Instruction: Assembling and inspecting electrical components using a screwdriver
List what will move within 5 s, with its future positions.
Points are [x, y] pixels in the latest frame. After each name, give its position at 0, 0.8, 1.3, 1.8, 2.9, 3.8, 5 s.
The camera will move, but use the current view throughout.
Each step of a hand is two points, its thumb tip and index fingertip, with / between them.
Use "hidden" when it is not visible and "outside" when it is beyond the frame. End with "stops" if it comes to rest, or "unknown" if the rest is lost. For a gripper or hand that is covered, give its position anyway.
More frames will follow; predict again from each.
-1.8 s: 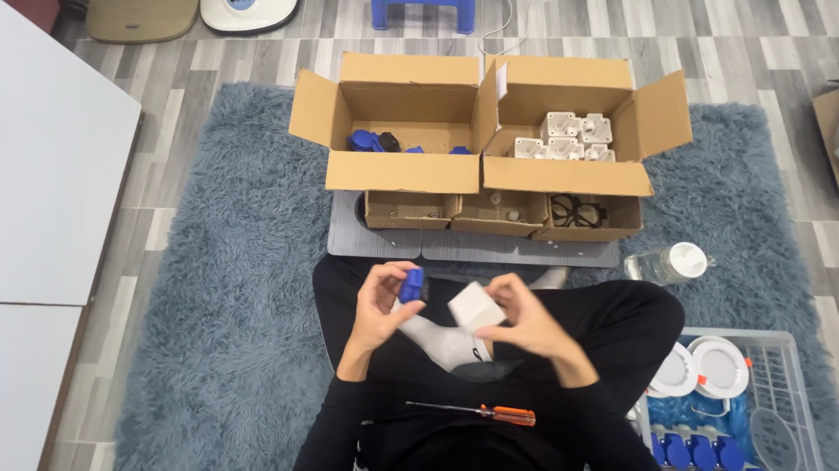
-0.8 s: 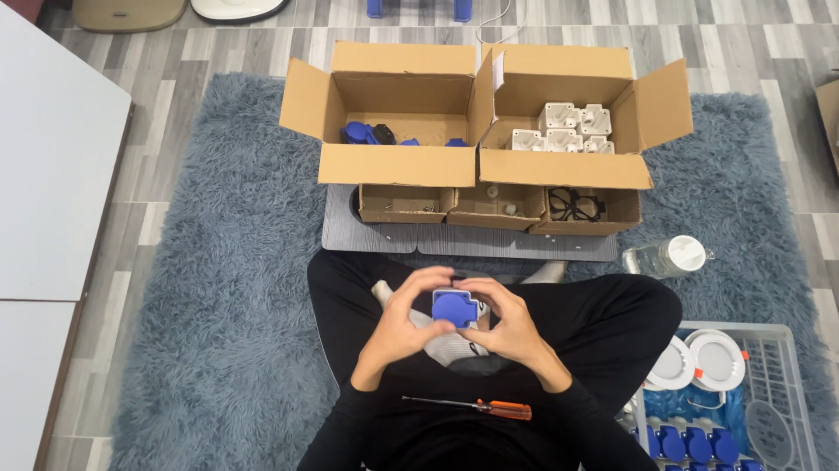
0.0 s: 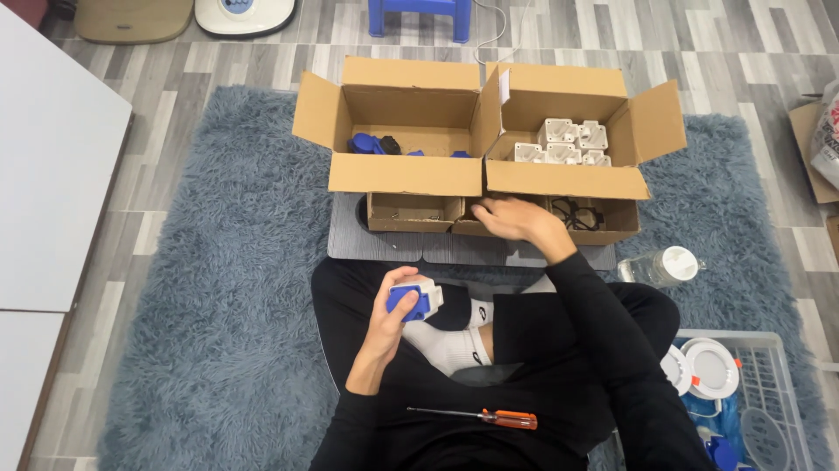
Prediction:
white plastic socket housing: [423, 294] [429, 300] [433, 298] [437, 295] [463, 290] [453, 254] [454, 258]
blue socket with flip lid: [408, 302] [415, 306] [416, 302] [424, 301] [463, 307] [456, 247] [459, 249]
orange-handled screwdriver: [489, 416] [489, 416] [489, 416] [489, 416] [489, 416] [483, 418] [495, 206]
small grey cable gland nut: hidden [499, 199] [477, 272] [459, 298] hidden hidden hidden
left hand: [416, 290]/[416, 270] [429, 295]/[430, 279] [428, 288]/[430, 276] [440, 290]/[437, 274] [491, 311]/[470, 277] [468, 263]/[453, 230] [475, 268]/[452, 232]
right hand: [471, 209]/[485, 209] [494, 204]/[497, 197] [479, 280]/[471, 263] [460, 310]/[456, 298] [481, 286]/[473, 283] [489, 425]/[483, 414] [501, 215]/[530, 191]

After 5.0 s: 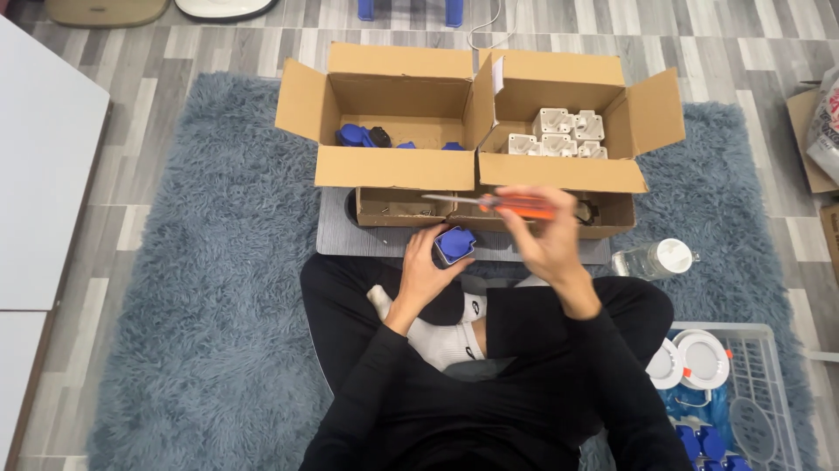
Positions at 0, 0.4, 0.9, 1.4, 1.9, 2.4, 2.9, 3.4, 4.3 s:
orange-handled screwdriver: [490, 203] [466, 195] [470, 204] [505, 192] [514, 188] [517, 188] [521, 192] [538, 199] [534, 207]
small metal screw: hidden hidden hidden [413, 197] [414, 192] [414, 192] [415, 198] [434, 223] hidden
left hand: [471, 262]/[448, 225] [462, 244]/[434, 208] [423, 209]/[410, 189] [420, 202]/[414, 188] [412, 196]/[413, 190] [403, 195]/[411, 182] [417, 201]/[417, 190] [436, 227]/[435, 225] [476, 261]/[470, 236]
right hand: [498, 210]/[528, 185] [464, 199]/[479, 179] [475, 200]/[489, 175] [526, 184]/[553, 160] [535, 180]/[562, 157] [537, 180]/[566, 158] [543, 183]/[571, 161] [554, 189]/[584, 148] [538, 205]/[557, 156]

